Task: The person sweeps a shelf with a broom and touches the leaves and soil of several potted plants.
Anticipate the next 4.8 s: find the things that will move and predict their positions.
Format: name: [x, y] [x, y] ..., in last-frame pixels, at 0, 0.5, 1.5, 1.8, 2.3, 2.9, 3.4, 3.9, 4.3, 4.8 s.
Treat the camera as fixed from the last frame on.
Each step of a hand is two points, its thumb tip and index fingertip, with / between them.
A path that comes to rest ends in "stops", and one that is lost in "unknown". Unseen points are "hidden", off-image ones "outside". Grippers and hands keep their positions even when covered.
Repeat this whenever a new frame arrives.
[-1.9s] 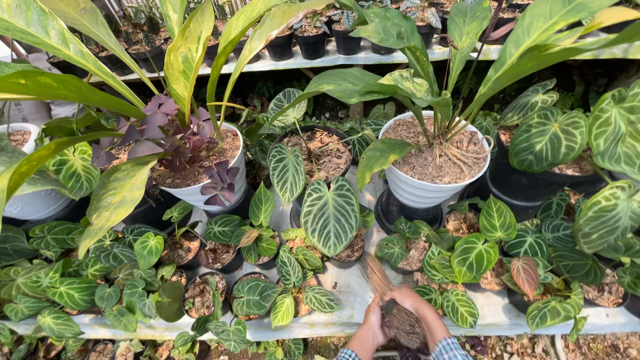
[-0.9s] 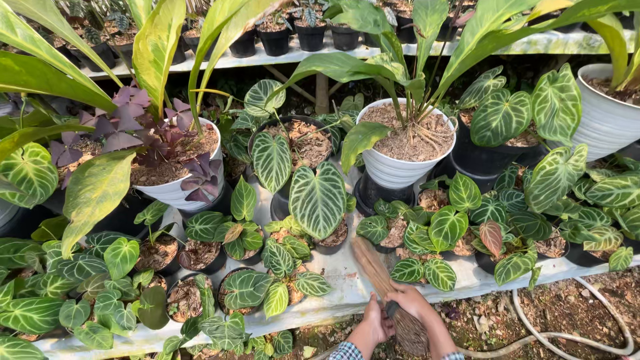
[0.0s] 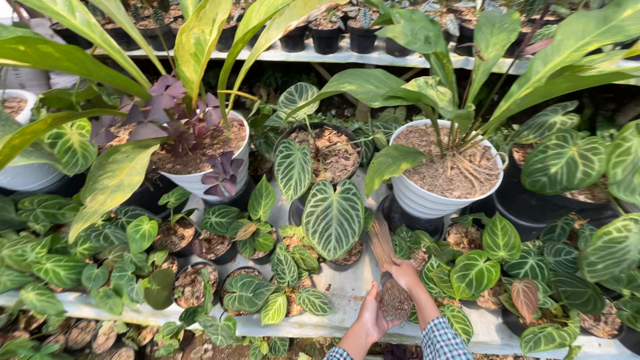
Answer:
brown stick hand broom: [388, 272] [381, 284] [375, 352] outside outside [374, 349] [378, 331] [386, 299] [386, 305] [373, 347]
left hand: [373, 282]/[392, 291] [368, 296]/[380, 305] [367, 338]/[383, 351] [357, 351]/outside [346, 356]/outside [354, 349]/outside [362, 321]/[381, 336] [377, 290]/[399, 303] [375, 304]/[392, 314] [375, 336]/[393, 350]
right hand: [381, 267]/[391, 253] [372, 284]/[381, 269] [372, 355]/[379, 339] outside/[372, 351] outside/[376, 352] [364, 349]/[378, 336] [374, 325]/[382, 307] [381, 299]/[384, 293] [376, 301]/[386, 286] [367, 350]/[371, 334]

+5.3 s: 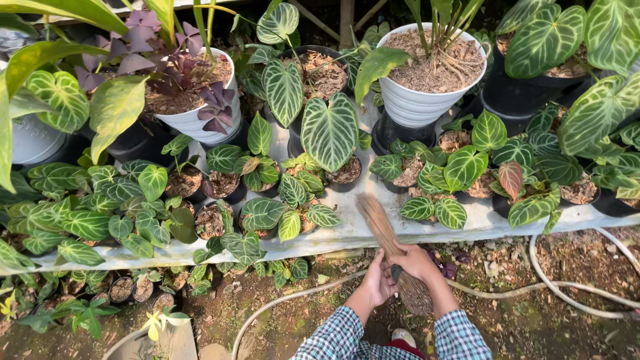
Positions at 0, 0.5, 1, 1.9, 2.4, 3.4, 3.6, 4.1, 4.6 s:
brown stick hand broom: [394, 258] [403, 239] [407, 230] [393, 224] [401, 240] [430, 246] [432, 245] [421, 237] [413, 222]
left hand: [381, 250]/[399, 260] [391, 232]/[409, 234] [399, 236]/[414, 236] [382, 230]/[397, 228] [396, 230]/[412, 228] [426, 234]/[436, 237] [424, 235]/[443, 233] [413, 225]/[430, 226] [405, 217]/[422, 221]
right hand: [390, 262]/[395, 243] [401, 245]/[400, 225] [407, 236]/[406, 220] [393, 225]/[388, 213] [398, 236]/[389, 226] [435, 243]/[423, 232] [430, 242]/[425, 230] [418, 235]/[414, 221] [413, 222]/[408, 214]

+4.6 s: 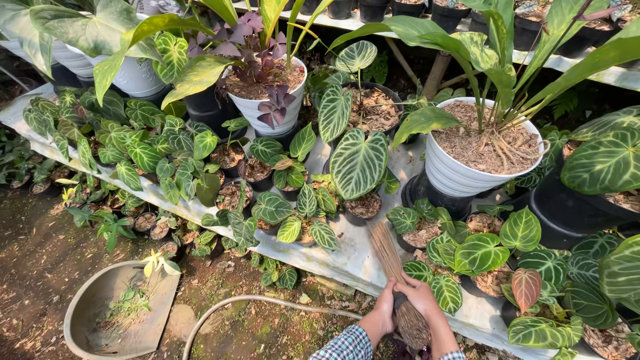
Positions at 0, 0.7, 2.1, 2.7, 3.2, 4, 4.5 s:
brown stick hand broom: [397, 285] [378, 291] [359, 312] [350, 305] [341, 295] [335, 272] [337, 258]
left hand: [392, 277]/[408, 290] [372, 284]/[394, 297] [349, 295]/[371, 308] [337, 290]/[357, 307] [329, 286]/[348, 296] [321, 264]/[329, 267] [331, 241]/[334, 244]
right hand: [395, 284]/[397, 275] [373, 290]/[378, 278] [359, 307]/[354, 304] [354, 288]/[345, 294] [344, 278]/[336, 283] [342, 261]/[333, 266] [345, 254]/[336, 256]

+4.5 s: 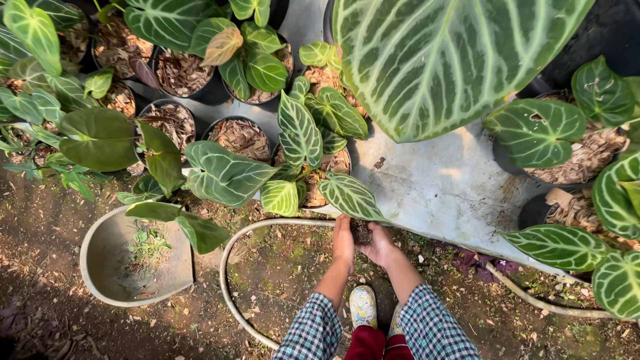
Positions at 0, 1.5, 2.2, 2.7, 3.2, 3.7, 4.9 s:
small black pot with dark green heart-shaped leaves: hidden hidden hidden [430, 121] [423, 154] [424, 172] [441, 158]
left hand: [346, 216]/[351, 211] [372, 201]/[352, 186] [407, 212]/[404, 195] [385, 153]/[382, 146] [372, 158]/[372, 149] [375, 164]/[374, 148] [403, 177]/[383, 147]
right hand: [372, 219]/[359, 220] [399, 213]/[393, 210] [440, 172]/[426, 163] [427, 112]/[428, 103] [450, 165]/[448, 139] [447, 189]/[462, 172] [467, 193]/[471, 176]

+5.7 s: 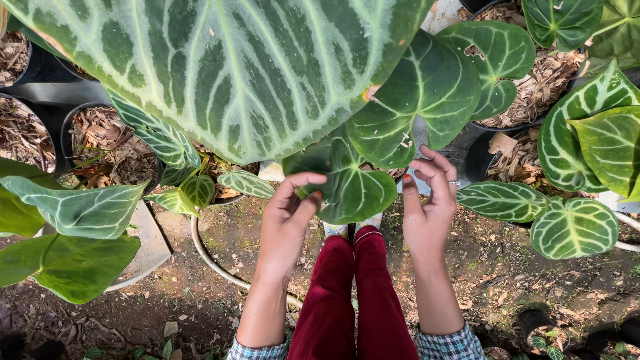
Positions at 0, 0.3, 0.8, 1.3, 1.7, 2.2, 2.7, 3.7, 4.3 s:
small black pot with dark green heart-shaped leaves: [362, 168] [362, 168] [361, 168] [375, 169] [371, 171] [371, 169] [373, 173] [370, 165] [373, 166]
left hand: [319, 196]/[324, 178] [288, 212]/[263, 158] [333, 199]/[333, 182] [369, 181]/[363, 151] [362, 186]/[359, 153] [357, 187]/[361, 155] [362, 180]/[361, 150] [360, 176]/[367, 154] [371, 182]/[366, 148]
right hand: [407, 181]/[410, 164] [405, 170]/[401, 143] [394, 169]/[390, 146] [391, 166]/[389, 147] [399, 162]/[390, 149] [388, 143]/[396, 119] [399, 153]/[393, 140] [392, 185]/[395, 171] [387, 181]/[389, 173]

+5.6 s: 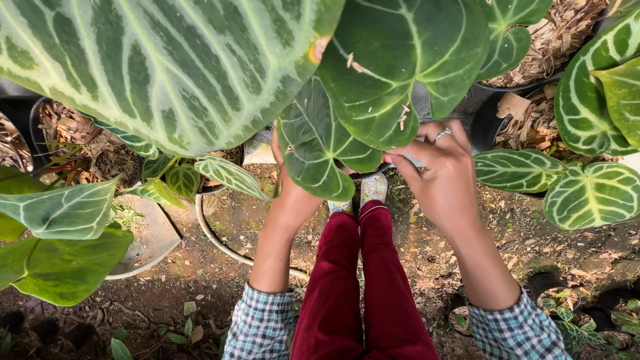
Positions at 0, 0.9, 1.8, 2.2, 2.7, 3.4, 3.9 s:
small black pot with dark green heart-shaped leaves: [355, 138] [349, 140] [349, 143] [348, 143] [345, 143] [353, 154] [348, 147]
left hand: [353, 171]/[346, 139] [320, 175]/[310, 151] [326, 177]/[309, 146] [332, 177]/[320, 141] [324, 177]/[318, 153] [348, 169]/[329, 123] [338, 177]/[321, 143]
right hand: [390, 160]/[392, 147] [377, 175]/[382, 166] [369, 183]/[381, 173] [367, 183]/[375, 171] [369, 170]/[372, 161] [378, 149]/[375, 123] [395, 148]/[390, 139]

